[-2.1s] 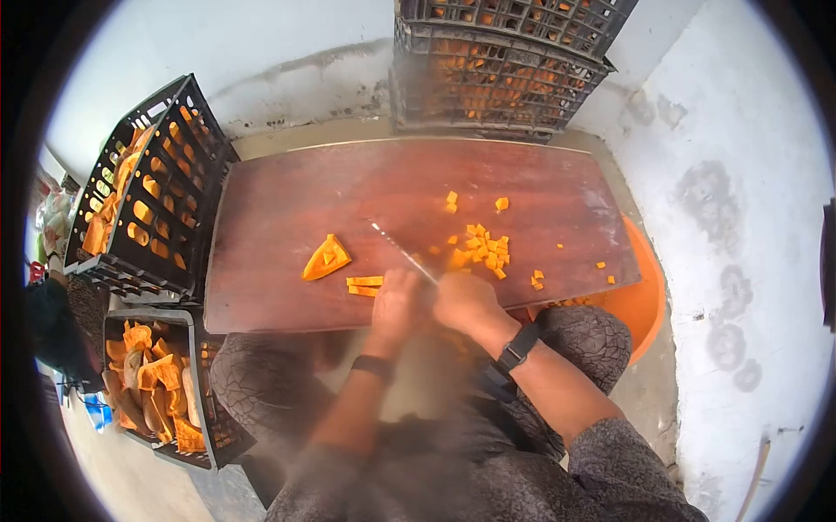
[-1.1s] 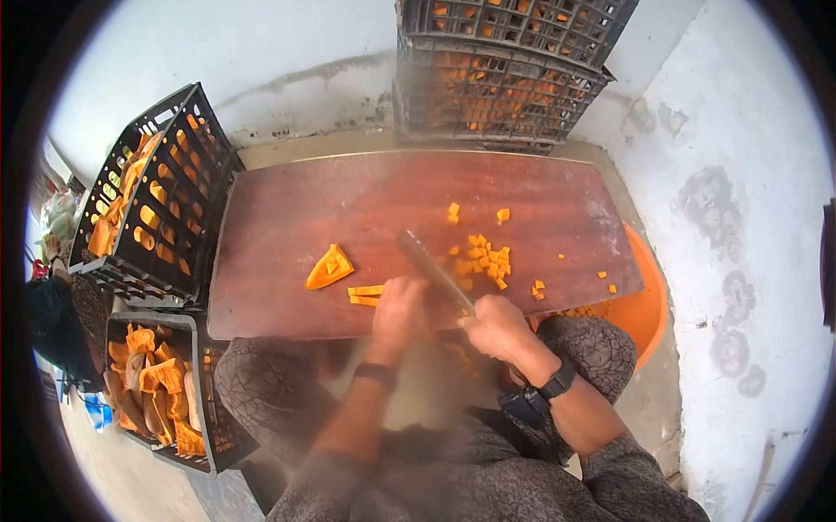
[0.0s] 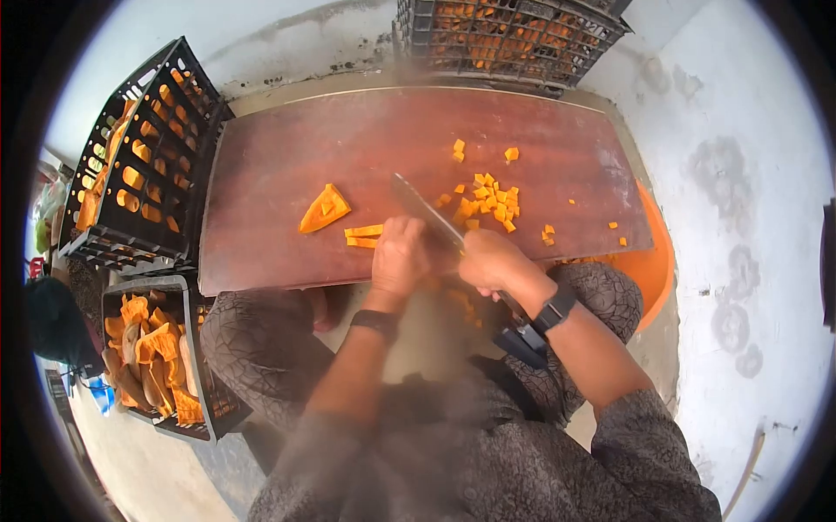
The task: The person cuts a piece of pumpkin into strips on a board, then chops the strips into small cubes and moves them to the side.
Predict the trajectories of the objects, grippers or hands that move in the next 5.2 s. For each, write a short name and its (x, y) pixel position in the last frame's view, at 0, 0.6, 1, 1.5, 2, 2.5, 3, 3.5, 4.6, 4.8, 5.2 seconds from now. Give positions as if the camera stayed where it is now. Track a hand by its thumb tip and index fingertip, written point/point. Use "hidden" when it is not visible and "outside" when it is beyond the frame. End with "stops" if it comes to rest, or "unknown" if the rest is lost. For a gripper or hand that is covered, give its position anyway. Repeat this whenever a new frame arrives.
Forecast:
steel cleaver: (428, 214) (461, 183) (434, 214) (454, 206) (449, 205) (452, 204) (454, 205) (450, 206) (435, 216) stops
bunch of pumpkin strips: (368, 236) (369, 237) (357, 236) (376, 232) (383, 229) (384, 226) (383, 222) (410, 222) hidden hidden hidden
left hand: (418, 237)/(422, 229) (421, 231)/(424, 220) (394, 217)/(398, 205) (374, 239)/(371, 215) (395, 232)/(378, 211) (390, 234)/(376, 222) (382, 234)/(376, 222) (402, 233)/(402, 216) (419, 236)/(417, 226) stops
right hand: (475, 268)/(474, 273) (468, 235)/(475, 249) (452, 265)/(464, 278) (468, 256)/(478, 270) (467, 257)/(477, 262) (470, 256)/(477, 266) (471, 256)/(481, 271) (470, 253)/(484, 266) (461, 270)/(481, 274) (463, 271)/(482, 273) (469, 271)/(484, 274)

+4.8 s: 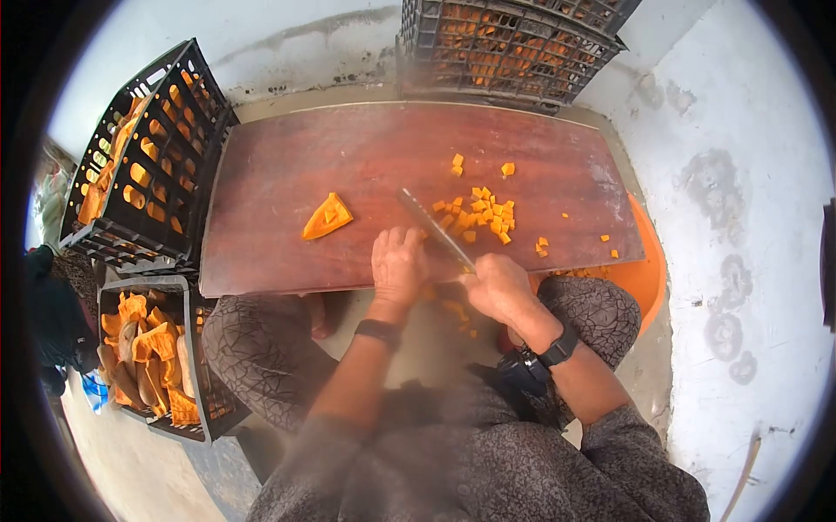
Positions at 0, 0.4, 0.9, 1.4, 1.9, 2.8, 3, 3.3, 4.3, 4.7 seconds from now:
steel cleaver: (436, 230) (435, 230) (412, 210) (435, 206) (432, 221) (416, 214) (415, 212) (396, 201) (436, 214) (436, 225)
left hand: (418, 245)/(417, 235) (417, 246)/(420, 236) (421, 244)/(421, 236) (411, 249)/(414, 234) (414, 244)/(415, 234) (415, 239)/(416, 234) (414, 237)/(414, 232) (429, 264)/(418, 236) (418, 245)/(423, 235) (417, 245)/(420, 236)
right hand: (460, 279)/(479, 281) (466, 279)/(481, 282) (455, 261)/(456, 262) (455, 261)/(463, 274) (460, 269)/(470, 271) (462, 262)/(460, 267) (462, 258)/(459, 265) (433, 247)/(435, 245) (465, 261)/(479, 274) (470, 271)/(486, 280)

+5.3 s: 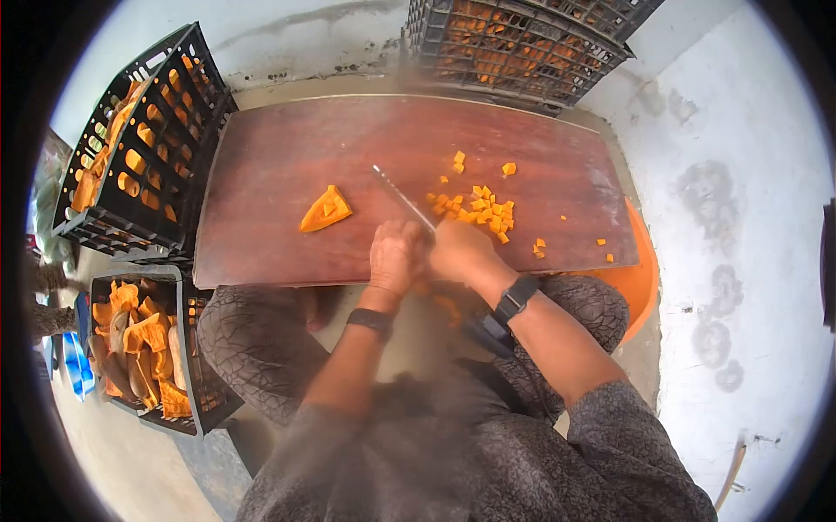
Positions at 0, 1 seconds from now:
steel cleaver: (405, 201) (443, 211)
left hand: (421, 243)/(419, 236) (400, 247)/(400, 227)

